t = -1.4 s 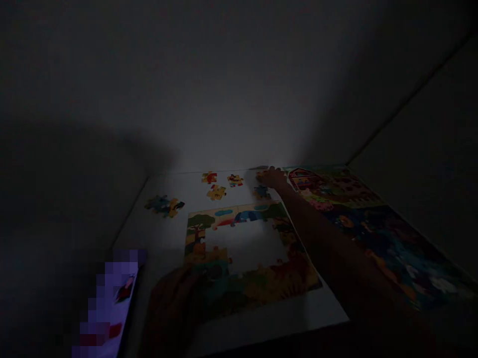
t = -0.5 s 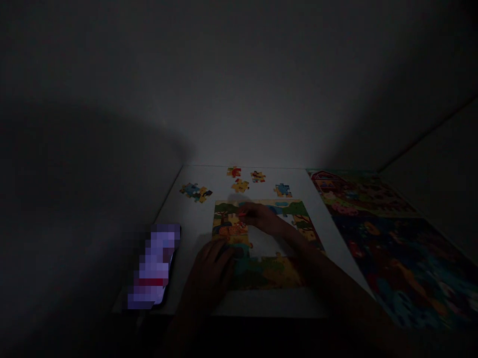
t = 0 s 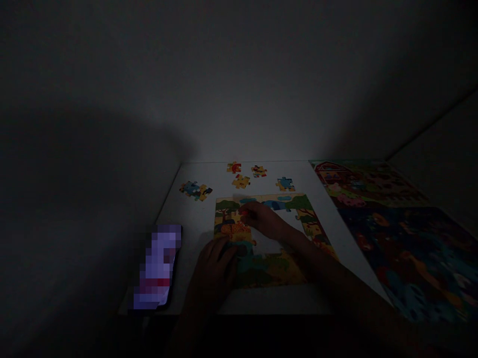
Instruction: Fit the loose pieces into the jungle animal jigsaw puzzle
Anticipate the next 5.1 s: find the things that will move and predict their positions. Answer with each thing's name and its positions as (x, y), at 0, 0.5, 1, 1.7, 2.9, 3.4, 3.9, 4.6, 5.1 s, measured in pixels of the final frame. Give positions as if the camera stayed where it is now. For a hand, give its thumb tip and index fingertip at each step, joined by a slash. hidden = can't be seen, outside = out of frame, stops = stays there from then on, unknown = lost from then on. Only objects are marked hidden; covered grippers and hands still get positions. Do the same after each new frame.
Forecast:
left hand: (230, 258)/(238, 249) (230, 258)/(238, 249) (224, 233)/(232, 222) (229, 219)/(236, 214) (230, 218)/(235, 208) (223, 222)/(236, 210) (224, 221)/(236, 210) (232, 214)/(234, 208) (230, 214)/(234, 208)
right hand: (244, 219)/(239, 215) (242, 223)/(236, 220) (241, 231)/(234, 224) (245, 217)/(245, 218) (293, 183)/(294, 179) (287, 187)/(291, 179) (249, 179)/(248, 171) (259, 166)/(257, 165) (257, 178)/(260, 168)

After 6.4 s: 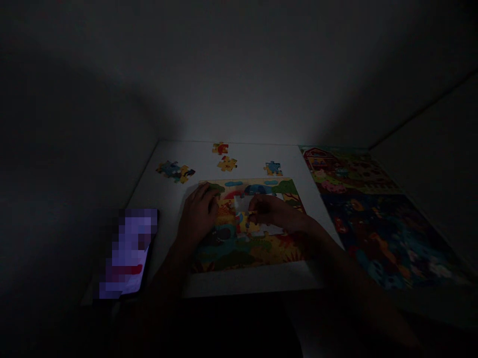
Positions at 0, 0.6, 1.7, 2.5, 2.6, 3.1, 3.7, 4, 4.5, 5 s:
yellow puzzle piece with red and black markings: (250, 222) (251, 222) (245, 206) (246, 205) (246, 205) (242, 208) stops
left hand: (215, 199)/(219, 192) (215, 200)/(219, 192) (214, 200)/(219, 192) (214, 199)/(218, 192) (214, 200)/(219, 192) (214, 201)/(218, 193) (222, 213)/(233, 208) stops
right hand: (249, 221)/(252, 214) (249, 225)/(250, 219) (255, 210)/(248, 195) (252, 200)/(251, 194) (251, 201)/(249, 195) (246, 202)/(242, 195) (244, 207)/(239, 203) (246, 202)/(241, 204) (249, 199)/(245, 202) (254, 194)/(249, 194)

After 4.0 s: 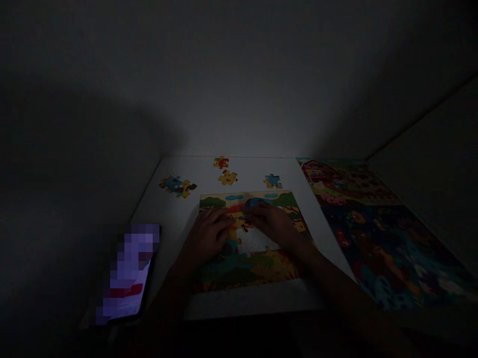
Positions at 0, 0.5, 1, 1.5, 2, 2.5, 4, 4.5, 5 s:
yellow and navy puzzle piece: (187, 188) (187, 188) (187, 188) (187, 188) (187, 188) (187, 187) (244, 232) stops
left hand: (224, 228)/(234, 222) (223, 228)/(234, 221) (225, 229)/(235, 222) (226, 227)/(234, 221) (227, 228)/(235, 222) (226, 227)/(232, 217) (224, 226)/(234, 220) (233, 231)/(234, 222) (236, 236)/(235, 221)
right hand: (247, 216)/(242, 217) (250, 213)/(246, 216) (255, 208)/(250, 208) (240, 183)/(239, 175) (213, 180)/(215, 175) (185, 197)/(196, 182) (250, 236)/(246, 230) (253, 237)/(245, 231) (249, 237)/(246, 235)

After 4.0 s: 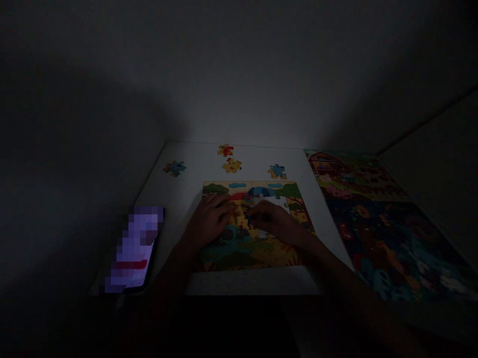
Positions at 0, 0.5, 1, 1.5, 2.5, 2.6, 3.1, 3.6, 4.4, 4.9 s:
left hand: (225, 212)/(235, 207) (234, 217)/(236, 209) (238, 222)/(237, 207) (238, 221)/(236, 206) (237, 217)/(237, 206) (236, 216)/(237, 205) (243, 225)/(239, 204) (234, 225)/(231, 205) (233, 192)/(229, 180) (231, 193)/(226, 180)
right hand: (251, 223)/(247, 217) (254, 223)/(246, 217) (250, 223)/(247, 222) (251, 229)/(247, 224) (262, 208)/(255, 208) (270, 197)/(265, 198) (284, 189)/(281, 184) (288, 181)/(283, 178) (277, 171)/(279, 165) (290, 168)/(287, 163)

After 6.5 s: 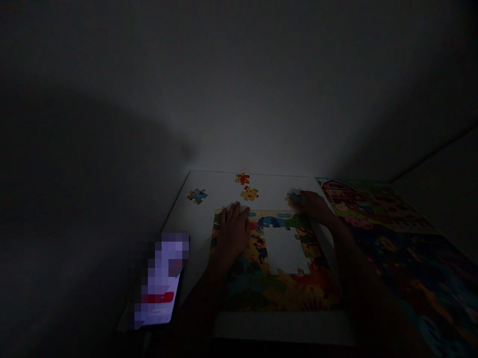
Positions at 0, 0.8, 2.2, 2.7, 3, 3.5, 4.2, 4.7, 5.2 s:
blue puzzle piece with yellow edge: (294, 199) (294, 198) (275, 232) (272, 232) (273, 233) stops
blue-gray puzzle piece with yellow tabs: (197, 196) (197, 196) (197, 196) (197, 196) (197, 196) (197, 196) (196, 195) (250, 203) (272, 225)
right hand: (296, 200)/(299, 192) (298, 205)/(297, 195) (275, 235)/(270, 228) (270, 241)/(266, 236) (274, 240)/(268, 230) (223, 211)/(221, 203) (196, 200)/(204, 193) (250, 208)/(245, 190) (279, 225)/(276, 217)

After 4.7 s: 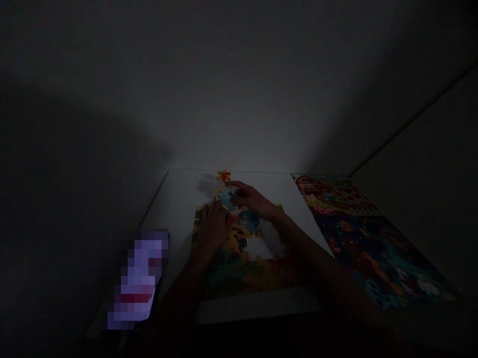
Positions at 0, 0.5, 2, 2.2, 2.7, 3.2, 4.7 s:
blue-gray puzzle piece with yellow tabs: (229, 198) (250, 217) (260, 246) stops
right hand: (228, 202)/(223, 186) (256, 216)/(253, 210) (260, 245)/(251, 241) (260, 243)/(253, 241) (258, 242)/(251, 239) (257, 238)/(247, 237) (262, 245)/(254, 238)

